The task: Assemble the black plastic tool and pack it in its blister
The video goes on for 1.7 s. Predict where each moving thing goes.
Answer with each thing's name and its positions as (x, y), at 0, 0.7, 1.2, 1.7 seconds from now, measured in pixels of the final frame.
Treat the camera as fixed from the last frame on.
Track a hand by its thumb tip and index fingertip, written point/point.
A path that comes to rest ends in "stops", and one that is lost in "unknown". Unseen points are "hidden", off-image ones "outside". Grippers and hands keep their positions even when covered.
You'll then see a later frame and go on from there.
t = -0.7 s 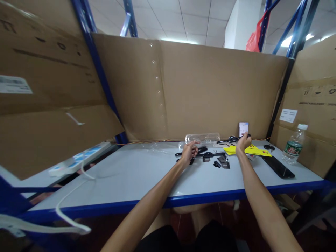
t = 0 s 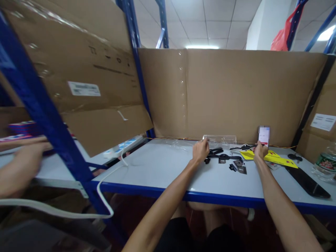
clear plastic blister: (176, 145) (177, 144) (179, 140) (180, 134)
left hand: (207, 143)/(209, 141) (179, 149)/(172, 144) (178, 143)/(176, 142) (181, 139)/(181, 138)

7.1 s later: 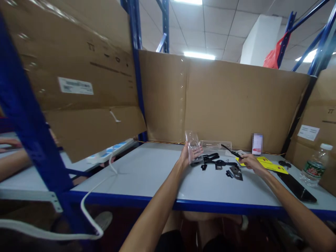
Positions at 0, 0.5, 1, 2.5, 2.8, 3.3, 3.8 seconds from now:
black plastic tool: (235, 153) (214, 148) (203, 148) (221, 151) (213, 157) (198, 152) (189, 149)
clear plastic blister: (194, 147) (201, 146) (201, 146) (214, 151) (214, 161) (199, 152) (189, 147)
left hand: (186, 141)/(194, 141) (196, 142)/(204, 142) (199, 144)/(206, 145) (207, 146)/(214, 152) (212, 150)/(219, 156) (194, 144)/(202, 143) (182, 144)/(190, 144)
right hand: (240, 162)/(239, 162) (216, 152)/(219, 155) (208, 152)/(205, 147) (230, 139)/(231, 143) (219, 147)/(221, 148) (232, 144)/(229, 143) (230, 149)/(226, 148)

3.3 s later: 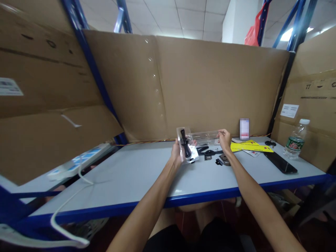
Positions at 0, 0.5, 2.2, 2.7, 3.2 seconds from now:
black plastic tool: (186, 146) (176, 143) hidden (174, 145) (173, 146)
clear plastic blister: (187, 145) (175, 142) hidden (173, 145) (173, 145)
left hand: (179, 138)/(188, 136) (167, 140)/(176, 139) unknown
right hand: (220, 133)/(217, 131) (218, 137)/(215, 137) (224, 139)/(222, 138) (227, 147)/(227, 145) (227, 146)/(224, 145)

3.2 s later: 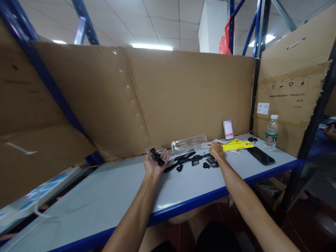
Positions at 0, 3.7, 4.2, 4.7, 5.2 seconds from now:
yellow backing card: (239, 145) (231, 144) (208, 190) (188, 184) (183, 189)
left hand: (149, 154)/(157, 151) (142, 157)/(153, 151) (146, 152)/(157, 148) stops
right hand: (213, 148)/(211, 148) (246, 132)/(247, 139) (230, 189)/(233, 187) (208, 186)/(213, 189) (200, 196)/(207, 192)

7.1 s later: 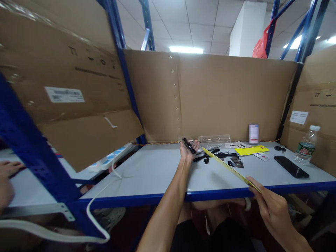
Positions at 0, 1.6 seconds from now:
yellow backing card: (229, 168) (206, 168)
right hand: (254, 192)/(245, 178) (222, 186)/(209, 174)

